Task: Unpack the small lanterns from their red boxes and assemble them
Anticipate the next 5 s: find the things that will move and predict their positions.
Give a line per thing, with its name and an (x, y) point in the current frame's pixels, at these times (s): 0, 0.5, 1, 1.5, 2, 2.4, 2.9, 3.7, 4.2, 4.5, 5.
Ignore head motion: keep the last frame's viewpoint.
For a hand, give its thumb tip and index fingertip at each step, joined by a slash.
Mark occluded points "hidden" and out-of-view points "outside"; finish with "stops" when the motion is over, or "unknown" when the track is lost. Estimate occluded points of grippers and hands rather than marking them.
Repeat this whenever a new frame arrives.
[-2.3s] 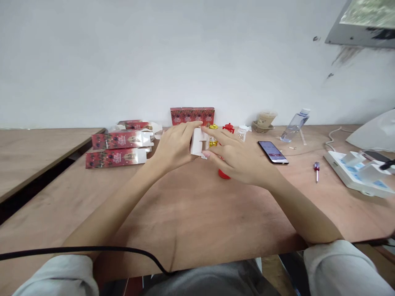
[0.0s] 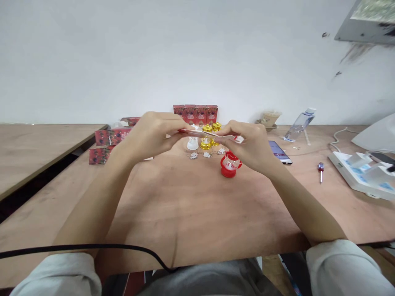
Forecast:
red printed cardboard box: (201, 133) (146, 155) (96, 174) stops
small red lantern: (230, 164) (230, 163) (220, 165) (205, 166) (203, 165) (204, 167) (202, 166) (199, 167) (199, 167) (195, 167) (209, 195)
thin wire lantern handle: hidden hidden hidden (212, 163) (209, 166) (210, 166) (220, 164) (221, 168) (222, 172) (223, 152) (170, 148)
right hand: (218, 136)/(216, 137) (228, 160)/(225, 146) (224, 157)/(221, 150) (216, 166)/(220, 163) (206, 178)/(211, 178) (211, 172)/(213, 173) (224, 162)/(222, 165) (221, 160)/(222, 164) (219, 163)/(221, 167) (229, 145)/(229, 148) (173, 148)/(174, 149)

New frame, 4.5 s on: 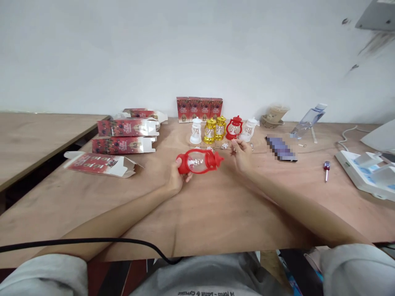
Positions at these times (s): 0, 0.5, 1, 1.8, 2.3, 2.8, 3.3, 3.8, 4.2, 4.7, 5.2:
small red lantern: (197, 161) (211, 190) (187, 156) (185, 157) (175, 149) (167, 145) (174, 150) (172, 150) (172, 148) stops
thin wire lantern handle: (226, 147) (173, 141) hidden hidden hidden hidden hidden hidden hidden hidden hidden
small white battery cover: hidden hidden (183, 158) (186, 157) (176, 149) (168, 145) (175, 150) (177, 152) (175, 149) (177, 152) (179, 151)
left hand: (181, 157)/(189, 168) (194, 181)/(202, 183) (199, 161)/(186, 150) (192, 160)/(187, 150) (181, 151)/(176, 142) (176, 146)/(167, 136) (180, 151)/(177, 142) (178, 152)/(180, 145) (179, 151)/(178, 143) (179, 151)/(179, 144) (176, 149)/(171, 139)
right hand: (233, 140)/(233, 143) (176, 141)/(176, 142) (186, 139)/(187, 140) (191, 160)/(191, 160) (179, 152)/(178, 154) (179, 148)/(180, 150) (179, 149)/(179, 148) (177, 150)/(178, 150) (177, 150)/(177, 151) (178, 150)/(178, 150) (180, 147)/(180, 150)

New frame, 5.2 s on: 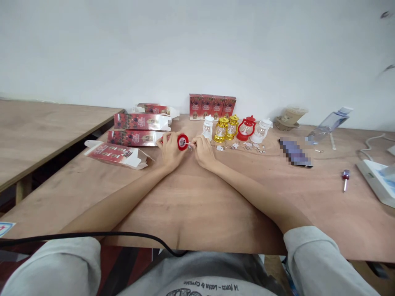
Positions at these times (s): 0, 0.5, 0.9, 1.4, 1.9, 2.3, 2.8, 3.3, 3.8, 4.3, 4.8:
left hand: (187, 144)/(183, 135) (189, 145)/(182, 134) (190, 145)/(185, 135) (192, 147)/(191, 138) (193, 148)/(192, 138) (193, 148)/(191, 137) (194, 148)/(191, 137) (192, 147)/(189, 136) (192, 147)/(188, 135) (191, 144)/(183, 130) (190, 144)/(182, 130)
right hand: (191, 143)/(191, 146) (191, 141)/(192, 142) (194, 142)/(196, 144) (190, 148)/(190, 149) (191, 147)/(191, 149) (191, 147)/(190, 148) (191, 147)/(189, 149) (190, 147)/(189, 148) (199, 147)/(200, 150) (195, 152)/(192, 153) (190, 198)/(194, 191)

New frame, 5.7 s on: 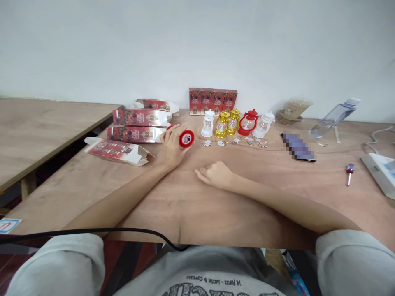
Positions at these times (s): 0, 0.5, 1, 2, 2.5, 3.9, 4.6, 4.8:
small red lantern: (184, 137) (205, 156) (204, 146) (191, 123) stops
red printed cardboard box: (195, 101) (195, 101) (195, 101) (195, 101) (195, 101) (208, 143) (208, 143) (213, 147)
left hand: (192, 141)/(186, 128) (204, 171)/(210, 176) (204, 162)/(208, 163) (206, 160)/(205, 160) (205, 162)/(205, 161) (192, 138)/(197, 140) (193, 138)/(195, 139) (198, 145)/(197, 138)

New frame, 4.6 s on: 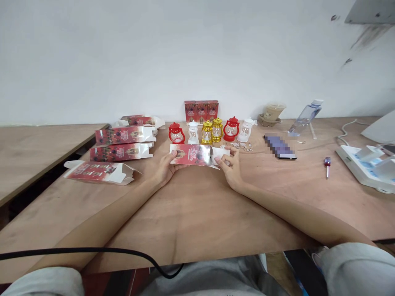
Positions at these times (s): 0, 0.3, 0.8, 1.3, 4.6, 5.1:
red printed cardboard box: (193, 155) (197, 157) (199, 157) (189, 149) (174, 190) (175, 193)
small black lantern: hidden hidden hidden (217, 141) (239, 159) (239, 159)
left hand: (178, 151)/(181, 151) (182, 157)/(183, 150) (186, 163)/(183, 146) (176, 151)/(176, 148) unknown
right hand: (217, 158)/(220, 167) (215, 159)/(215, 161) (215, 157)/(218, 161) (233, 135)/(234, 138) (202, 187)/(209, 172) (209, 184)/(200, 177)

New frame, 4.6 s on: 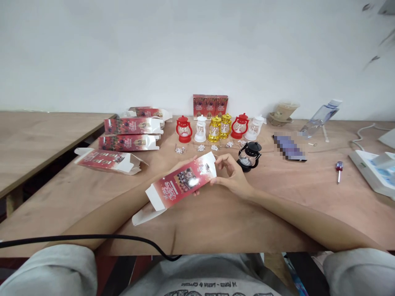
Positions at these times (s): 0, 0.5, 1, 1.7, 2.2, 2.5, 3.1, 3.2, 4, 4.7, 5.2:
red printed cardboard box: (181, 183) (182, 186) (193, 192) (200, 183) (136, 104) (137, 112) stops
small black lantern: (249, 156) (249, 156) (249, 156) (249, 156) (249, 156) (249, 156) (244, 158) (231, 165) (209, 169) (208, 167) (213, 173)
right hand: (209, 182)/(216, 168) (216, 179)/(207, 172) (220, 167)/(216, 162) (205, 190)/(201, 184) (207, 178)/(201, 188) (210, 187)/(207, 193) (239, 160)/(240, 148) (229, 167)/(232, 157) (218, 176)/(224, 178) (231, 168)/(233, 176) (226, 162)/(228, 170)

